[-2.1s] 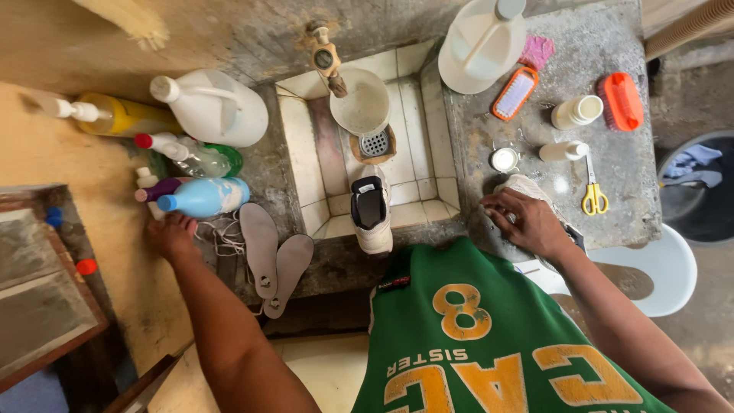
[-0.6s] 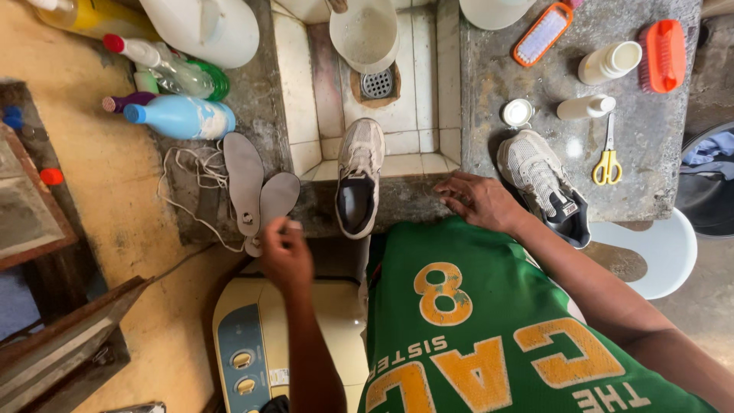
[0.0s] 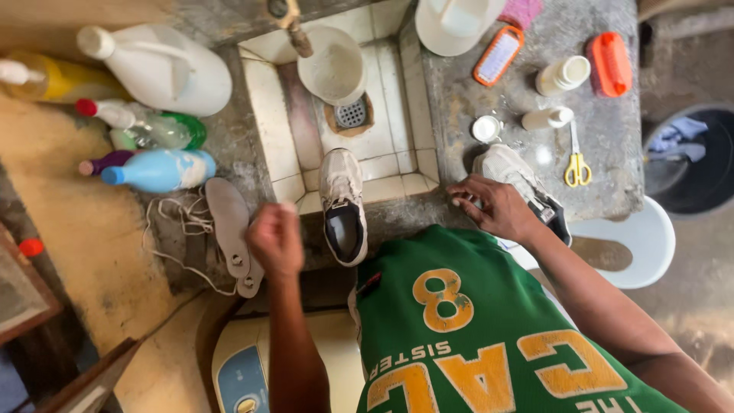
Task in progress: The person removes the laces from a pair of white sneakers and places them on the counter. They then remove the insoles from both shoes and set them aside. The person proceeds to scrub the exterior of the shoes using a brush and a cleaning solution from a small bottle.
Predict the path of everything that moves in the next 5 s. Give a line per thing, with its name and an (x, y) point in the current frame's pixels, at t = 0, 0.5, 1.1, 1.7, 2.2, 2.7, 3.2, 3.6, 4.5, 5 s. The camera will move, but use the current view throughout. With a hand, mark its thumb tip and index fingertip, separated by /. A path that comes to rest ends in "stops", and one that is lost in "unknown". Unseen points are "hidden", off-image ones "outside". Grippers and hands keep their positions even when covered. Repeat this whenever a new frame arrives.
white sneaker: (343, 206) (344, 185) (366, 170) (368, 163) (352, 196) (351, 201) (346, 199) (343, 203) (335, 207) (333, 220)
small white bottle: (547, 118) (547, 118) (547, 118) (547, 118) (554, 108) (599, 10) (560, 2) stops
round white lid: (486, 128) (486, 128) (486, 128) (486, 128) (486, 128) (486, 128) (486, 128) (487, 125) (542, 33) (546, 40)
left hand: (286, 208)/(289, 218) (361, 211)/(353, 225) (345, 199)/(349, 177) (369, 208)/(367, 187) (376, 225)/(342, 210) (366, 219)/(353, 208) (363, 232)/(359, 220) (358, 232)/(348, 218) (306, 225)/(326, 213) (326, 243)/(336, 227)
right hand: (458, 202)/(452, 191) (439, 209)/(431, 197) (405, 227)/(399, 177) (451, 197)/(445, 170) (540, 124)/(567, 100) (596, 19)/(618, 10) (589, 9)/(614, 12) (466, 138)/(500, 103) (532, 54)/(550, 22) (502, 66)/(519, 36)

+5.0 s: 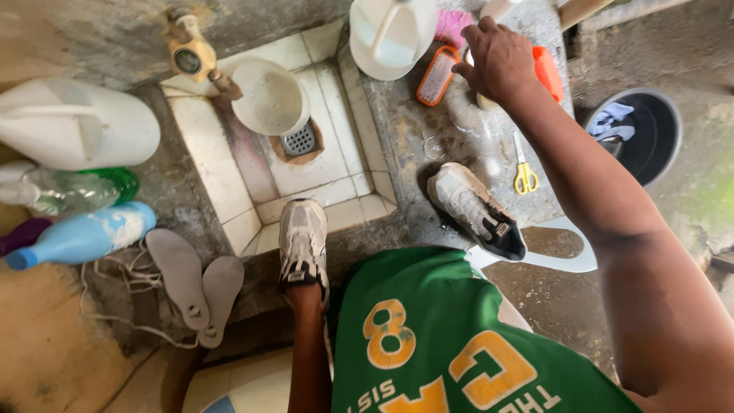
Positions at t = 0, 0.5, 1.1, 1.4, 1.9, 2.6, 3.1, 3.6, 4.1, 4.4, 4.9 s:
white sneaker: (304, 249) (279, 262) (281, 283) (283, 308) (307, 275) (291, 289) (287, 260) (284, 256) (318, 238) (360, 226) (345, 249)
left hand: (300, 272)/(309, 253) (260, 275)/(274, 251) (271, 302)/(285, 273) (277, 307)/(290, 281) (295, 297)/(293, 279) (322, 290)/(317, 277) (276, 273)/(282, 260) (266, 258)/(280, 240) (297, 264)/(326, 232) (337, 249)/(368, 229) (326, 262)/(350, 243)
right hand: (455, 75)/(469, 43) (454, 195)/(459, 170) (388, 360)/(362, 277) (379, 362)/(364, 294) (388, 296)/(369, 246) (380, 245)/(351, 227) (412, 183)/(413, 151) (483, 241)/(493, 187) (483, 235)/(497, 185) (486, 224)/(497, 180) (501, 223)/(508, 183)

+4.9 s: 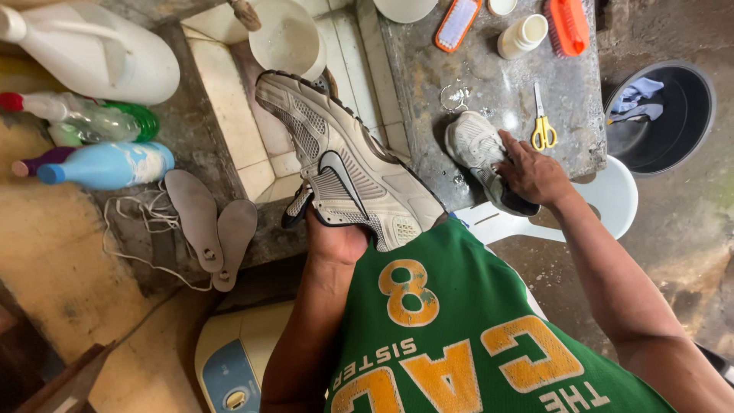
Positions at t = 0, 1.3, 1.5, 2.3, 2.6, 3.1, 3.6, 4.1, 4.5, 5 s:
white sneaker: (344, 163) (323, 201) (324, 209) (331, 225) (341, 250) (323, 212) (317, 213) (319, 212) (323, 214) (324, 220)
open cream plastic jar: (522, 37) (522, 37) (522, 37) (522, 37) (522, 37) (522, 37) (522, 37) (522, 37) (522, 37) (481, 51)
left hand: (325, 174)/(349, 158) (324, 223)/(327, 216) (326, 225)/(330, 219) (336, 228)/(338, 224) (340, 246)/(343, 241) (323, 217)/(326, 214) (320, 220)/(324, 218) (319, 215)/(322, 212) (324, 231)/(326, 229) (324, 234)/(326, 232)
right hand: (498, 168)/(506, 129) (524, 75)/(552, 44) (500, 45)/(532, 2) (403, 136)/(401, 122) (271, 100)/(260, 70) outside outside (137, 98)/(125, 97) (386, 96)/(390, 87) (472, 69)/(495, 37)

